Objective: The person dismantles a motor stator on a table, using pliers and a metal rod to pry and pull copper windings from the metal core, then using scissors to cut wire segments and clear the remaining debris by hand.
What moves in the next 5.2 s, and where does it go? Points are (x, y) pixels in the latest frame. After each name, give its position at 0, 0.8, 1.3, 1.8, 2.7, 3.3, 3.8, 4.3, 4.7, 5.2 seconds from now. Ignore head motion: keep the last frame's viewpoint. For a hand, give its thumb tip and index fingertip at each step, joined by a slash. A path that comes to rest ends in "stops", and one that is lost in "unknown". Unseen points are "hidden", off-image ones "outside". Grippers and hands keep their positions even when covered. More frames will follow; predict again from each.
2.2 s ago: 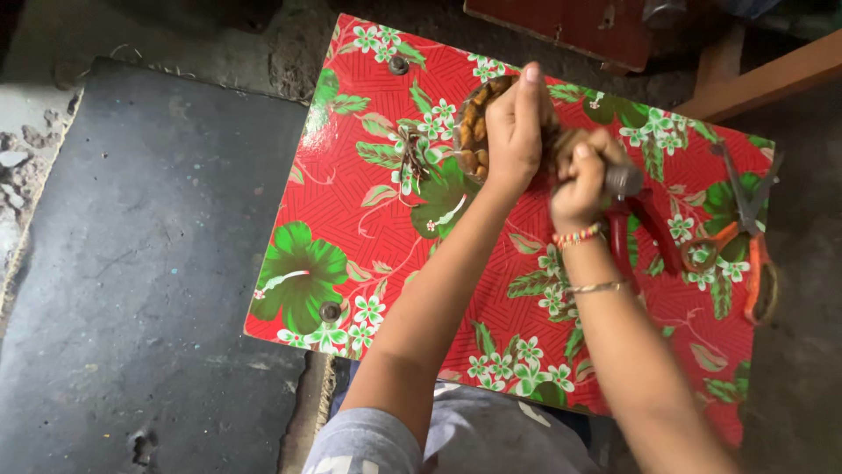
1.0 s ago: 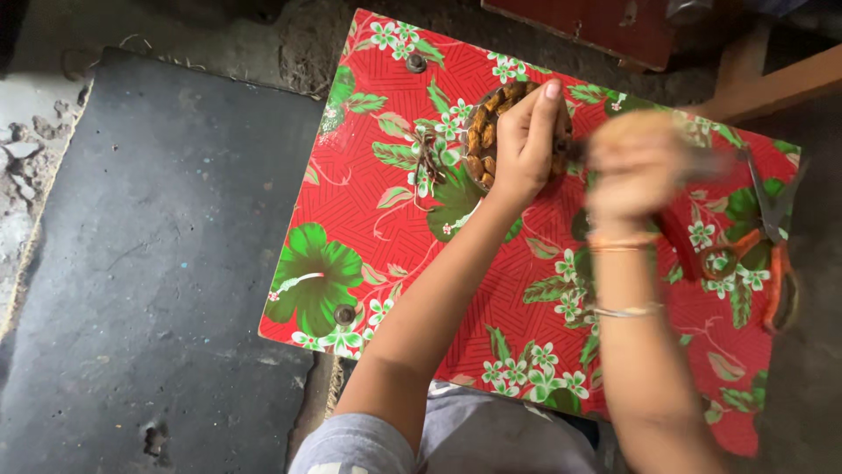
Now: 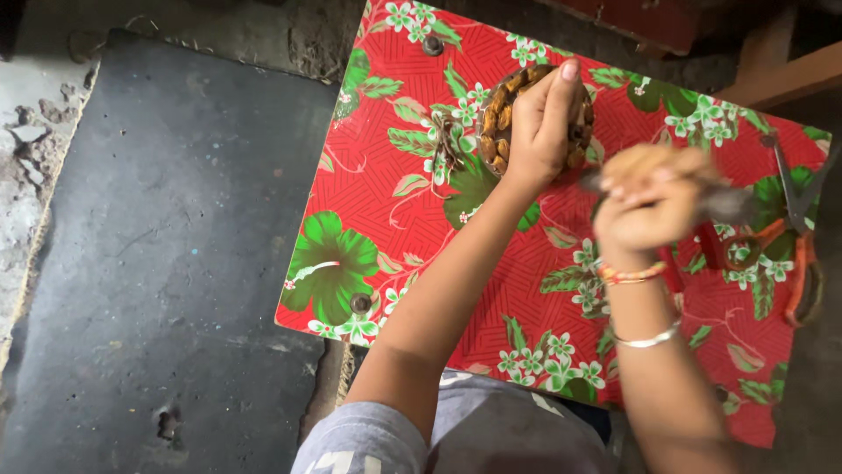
round motor stator with copper windings: (535, 120) (533, 120) (528, 126) (522, 127) (527, 131) (521, 144) (542, 157) (534, 153) (535, 150) (545, 150)
thick threaded metal rod: (668, 194) (765, 163) (650, 147) (634, 119) (676, 116) (708, 229) (736, 213) (737, 225) (691, 250) (691, 250)
left hand: (568, 69)/(572, 110) (567, 70)/(569, 109) (573, 73)/(575, 112) (563, 70)/(568, 109) (565, 65)/(569, 100) (569, 72)/(556, 107) (589, 206)/(567, 144) (563, 191)/(553, 137) stops
right hand: (664, 170)/(658, 186) outside/(812, 176) (670, 108)/(661, 127) (681, 63)/(655, 90) (706, 46)/(699, 98) (740, 143)/(747, 170) (751, 134)/(756, 140) (777, 152)/(774, 158) (704, 180)/(710, 181) (584, 245)/(593, 247)

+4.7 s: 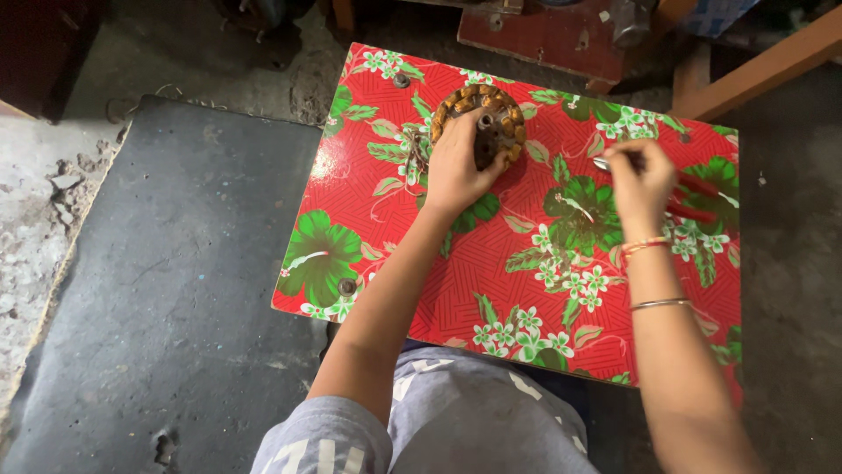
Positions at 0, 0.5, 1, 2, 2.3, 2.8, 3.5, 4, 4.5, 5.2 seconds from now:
round motor stator with copper windings: (478, 128) (485, 128) (477, 113) (500, 132) (500, 132) (500, 132) (500, 132) (500, 132) (500, 132) (520, 145)
orange-handled scissors: (699, 194) (699, 194) (699, 194) (699, 194) (699, 194) (755, 246) outside outside (756, 158) (577, 150)
left hand: (502, 156)/(485, 111) (500, 157)/(487, 112) (483, 136)/(443, 92) (766, 353)/(788, 320) (770, 354)/(793, 318) (782, 348)/(796, 318) (785, 350)/(796, 317) (752, 330)/(758, 302) (626, 154)/(635, 108) (546, 82)/(556, 92)
right hand: (612, 150)/(617, 151) (521, 196)/(528, 197) (800, 318)/(802, 315) (676, 284)/(679, 277) (666, 282)/(682, 268) (663, 274)/(675, 263) (779, 245)/(794, 235) (824, 199)/outside (676, 175)/(736, 130) (558, 173)/(585, 144)

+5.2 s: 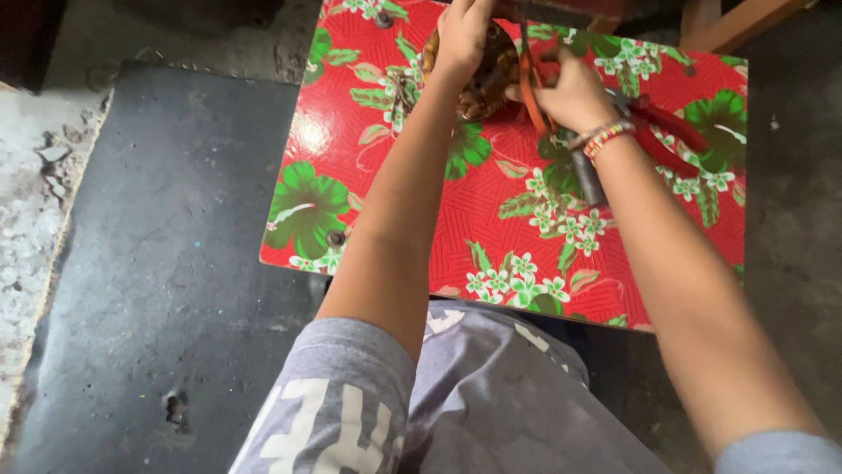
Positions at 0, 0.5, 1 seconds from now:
round motor stator with copper windings: (471, 70) (456, 60) (462, 43)
orange-handled scissors: (528, 66) (530, 114) (530, 114)
red-handled cutting pliers: (653, 129) (653, 129) (649, 94)
left hand: outside/(507, 8) outside (439, 22)/outside
right hand: (513, 96)/(542, 63) (564, 132)/(575, 105) (654, 134)/(677, 84)

